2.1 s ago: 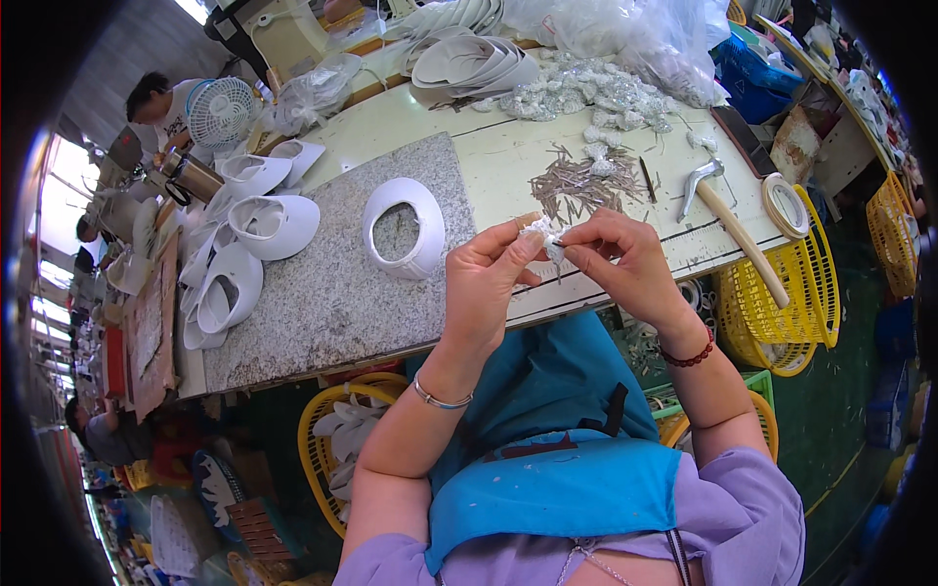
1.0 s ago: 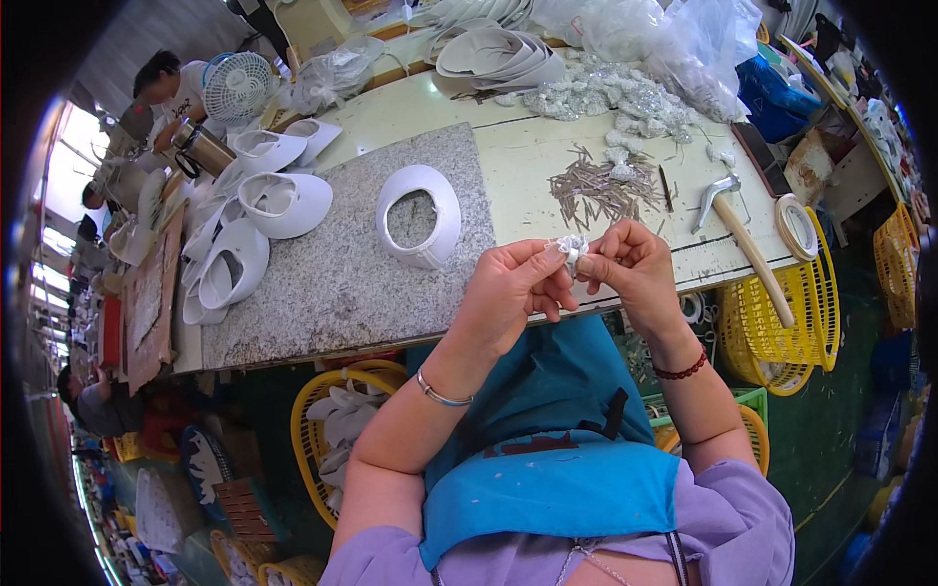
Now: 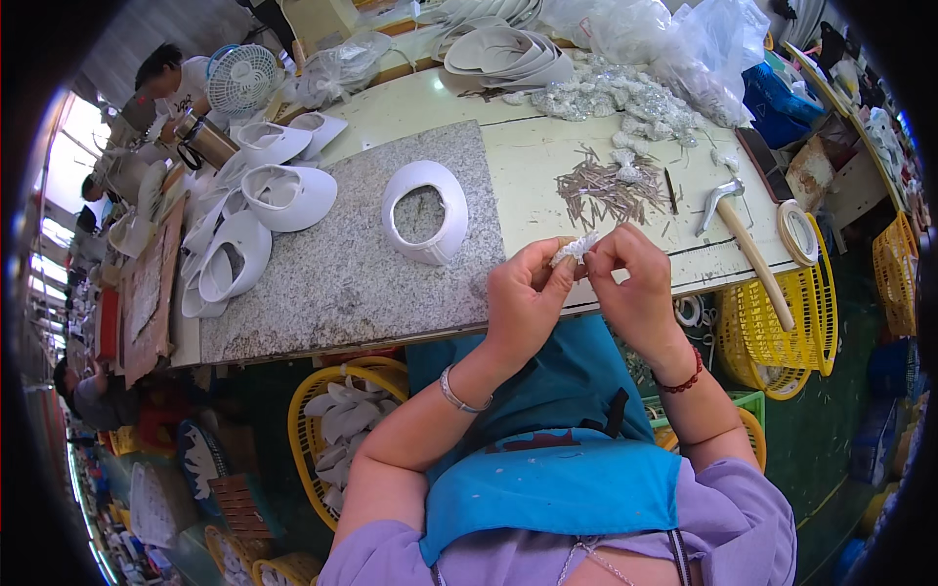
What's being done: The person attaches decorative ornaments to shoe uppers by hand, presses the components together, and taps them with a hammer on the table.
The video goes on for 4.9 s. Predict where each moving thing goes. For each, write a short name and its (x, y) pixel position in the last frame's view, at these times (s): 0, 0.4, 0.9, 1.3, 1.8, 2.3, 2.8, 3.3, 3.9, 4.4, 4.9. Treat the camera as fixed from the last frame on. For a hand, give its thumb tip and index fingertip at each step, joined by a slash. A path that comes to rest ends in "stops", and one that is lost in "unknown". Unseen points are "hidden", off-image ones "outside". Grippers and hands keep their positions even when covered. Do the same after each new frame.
white beaded bow ornament: (575, 251) (571, 249) (574, 251) (573, 251) (574, 244) (584, 240) (572, 237) (574, 257) (513, 222) (520, 241) (520, 256)
white shoe upper: (425, 212) (425, 212) (425, 212) (425, 212) (425, 212) (425, 212) (425, 212) (420, 181) (495, 208) (503, 264) (496, 256)
left hand: (571, 260)/(571, 242) (569, 259)/(568, 246) (573, 259)/(572, 248) (572, 255)/(569, 243) (568, 246)/(575, 248) (572, 246)/(581, 249) (573, 250)/(575, 253) (488, 201)/(466, 187) (451, 217)/(465, 185) (471, 253)/(486, 236) (463, 254)/(474, 244)
right hand: (590, 254)/(602, 261) (576, 267)/(587, 256) (581, 268)/(590, 252) (587, 257)/(588, 239) (582, 261)/(585, 234) (588, 248)/(588, 229) (580, 238)/(570, 229) (581, 252)/(576, 235) (526, 250)/(530, 220) (513, 267)/(523, 238) (509, 329)/(503, 312)

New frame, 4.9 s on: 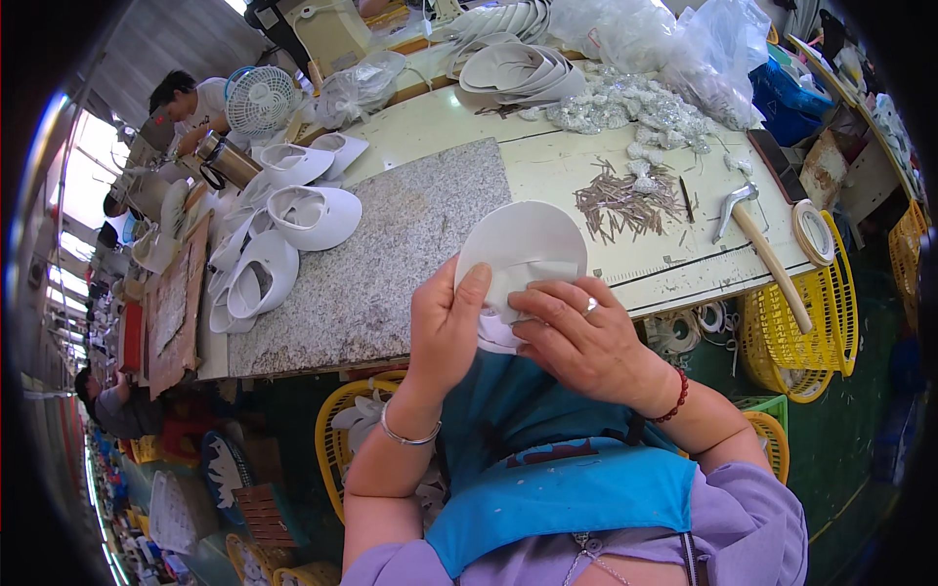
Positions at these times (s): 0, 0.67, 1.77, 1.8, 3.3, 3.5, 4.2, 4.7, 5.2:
white beaded bow ornament: (542, 272) (543, 292) (551, 295) (550, 294) (568, 298) (573, 295) (573, 289) (567, 288) (561, 287)
white shoe upper: (519, 271) (544, 277) (546, 279) (546, 279) (551, 285) (551, 281) (566, 278) (581, 274) (563, 276)
left hand: (487, 271)/(497, 260) (512, 302)/(502, 250) (537, 303)/(536, 289) (537, 303)/(535, 289) (538, 290)/(515, 259) (537, 307)/(531, 289) (535, 311)/(538, 284) (557, 328)/(557, 271) (543, 302)/(537, 273)
right hand: (533, 343)/(527, 326) (538, 302)/(541, 268) (546, 314)/(550, 281) (547, 313)/(552, 279) (566, 296)/(575, 288) (566, 291)/(575, 284) (564, 283)/(586, 288) (563, 288)/(586, 284) (578, 288)/(574, 261)

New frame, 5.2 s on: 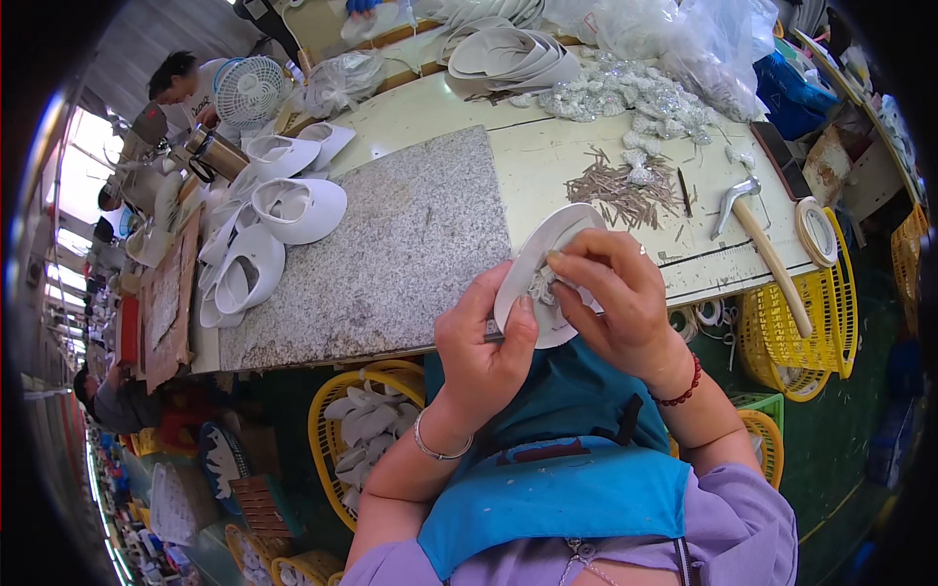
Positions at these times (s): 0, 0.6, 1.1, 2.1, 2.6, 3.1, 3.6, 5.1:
white beaded bow ornament: (544, 286) (551, 288) (556, 294) (555, 286) (558, 286) (566, 307) (560, 291) hidden
white shoe upper: (547, 274) (555, 274) (559, 278) (563, 273) (560, 278) (560, 281) (562, 299) (464, 276)
left hand: (525, 301)/(519, 270) (538, 296)/(533, 271) (543, 296)/(539, 278) (543, 287)/(545, 261) (543, 288)/(546, 252) (544, 298)/(549, 262) (547, 314)/(544, 274) (467, 332)/(458, 290)
right hand: (562, 287)/(557, 259) (567, 292)/(563, 270) (574, 300)/(569, 283) (571, 296)/(570, 282) (574, 290)/(576, 279) (572, 292)/(578, 281) (568, 283)/(586, 227) (539, 302)/(491, 283)

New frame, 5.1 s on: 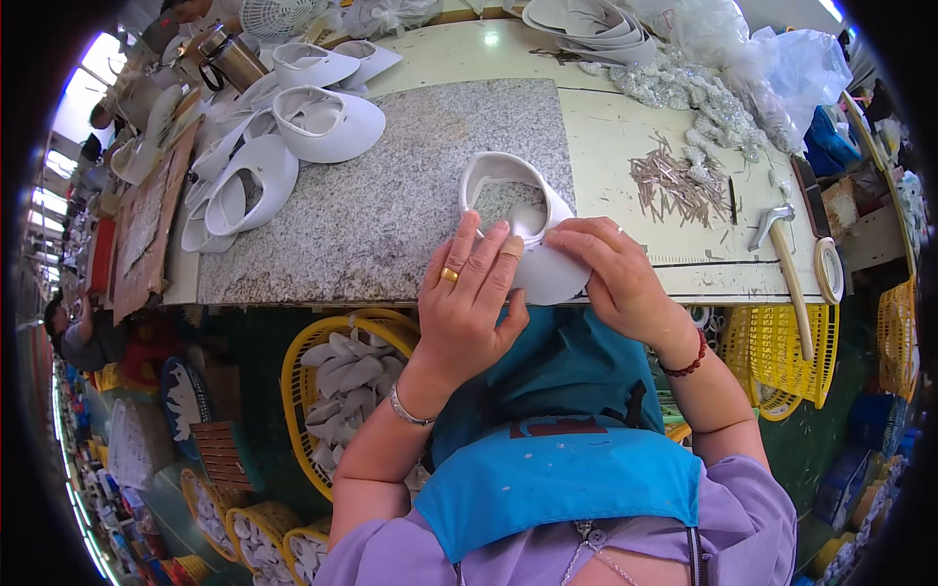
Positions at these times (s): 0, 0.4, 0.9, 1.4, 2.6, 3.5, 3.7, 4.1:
left hand: (510, 290)/(512, 243) (512, 295)/(523, 260) (510, 290)/(517, 256) (510, 292)/(520, 254) (519, 290)/(523, 254) (512, 284)/(522, 258) (506, 279)/(520, 259) (510, 273)/(517, 247)
right hand: (591, 273)/(552, 243) (555, 272)/(549, 251) (534, 263)/(551, 254) (551, 257)/(553, 249) (555, 265)/(551, 238) (547, 284)/(533, 249) stops

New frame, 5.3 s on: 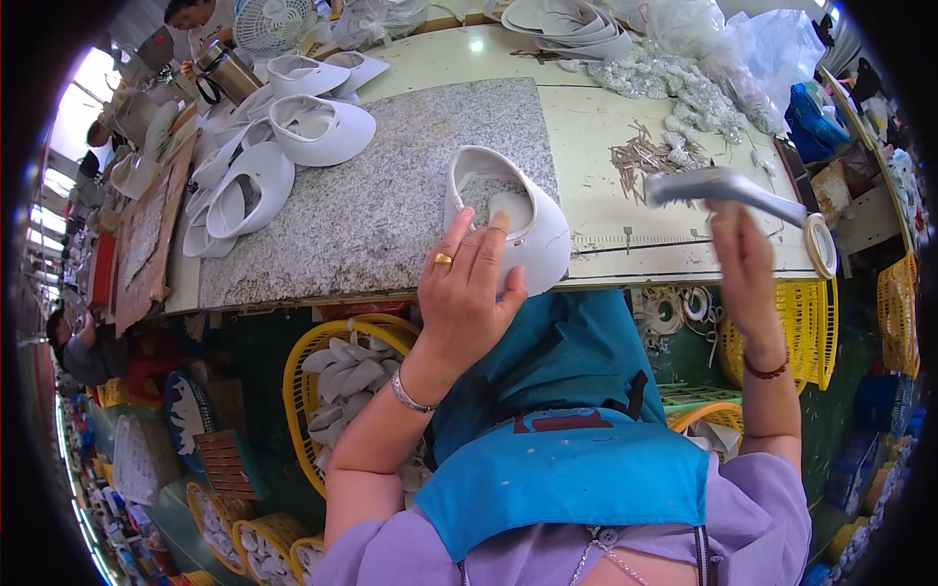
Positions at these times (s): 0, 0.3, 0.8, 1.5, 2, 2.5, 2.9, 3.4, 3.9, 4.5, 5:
white shoe upper: (507, 220) (501, 215) (497, 207) (480, 195) (261, 100) stops
hammer with wooden handle: (728, 208) (597, 244) (596, 216) (736, 206) (784, 241) stops
white shoe upper: (547, 16) (547, 16) (547, 16) (547, 16) (547, 16) (549, 13) outside (521, 150) (468, 142) stops
left hand: (510, 268)/(498, 221) (513, 265)/(483, 205) (511, 260)/(482, 199) (493, 235)/(507, 209) (288, 110)/(274, 108) (556, 47)/(551, 35) (543, 11)/(538, 9) (453, 164)/(468, 146) (501, 177)/(534, 147) (578, 90)/(570, 79) (589, 105)/(587, 97)
right hand: (714, 225)/(710, 199) (583, 255)/(585, 234) (578, 241)/(578, 221) (727, 215)/(729, 201) (771, 230)/(779, 219) (759, 228)/(767, 213) (760, 231)/(766, 216) (751, 228)/(759, 209) (614, 256)/(623, 210) (613, 191)/(607, 170) (615, 195)/(614, 185)

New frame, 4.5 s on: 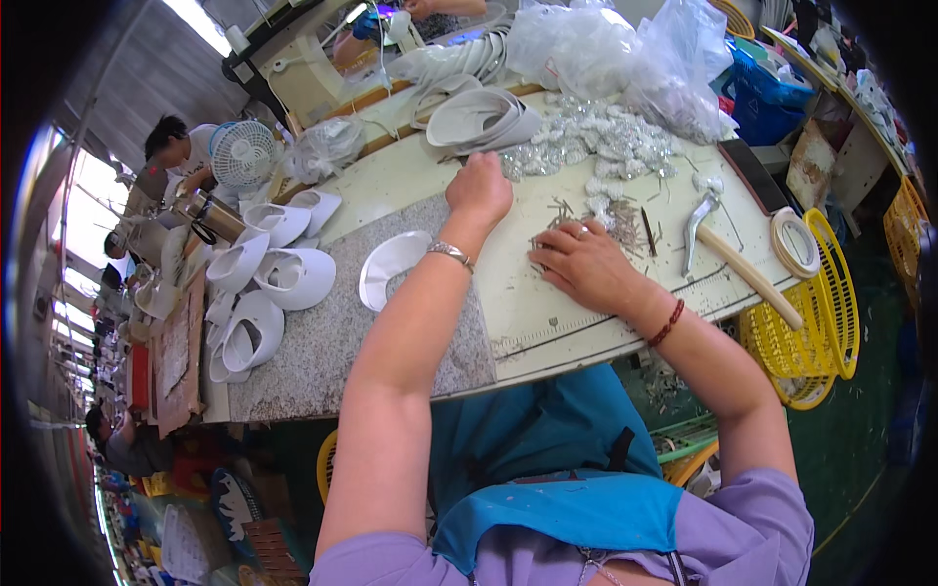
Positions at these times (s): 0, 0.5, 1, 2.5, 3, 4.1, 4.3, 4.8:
white beaded bow ornament: hidden (534, 188) (529, 189) (502, 266) (515, 281) (519, 296) stops
left hand: (501, 180)/(493, 170) (519, 188)/(517, 179) (531, 202)/(517, 186) (499, 264)/(506, 233) (509, 287)/(512, 254) (503, 309)/(506, 286) stops
right hand: (547, 275)/(537, 257) (549, 278)/(548, 268) (549, 276)/(560, 276) (562, 257)/(569, 255) (541, 266)/(536, 274) (546, 286)/(546, 288) stops

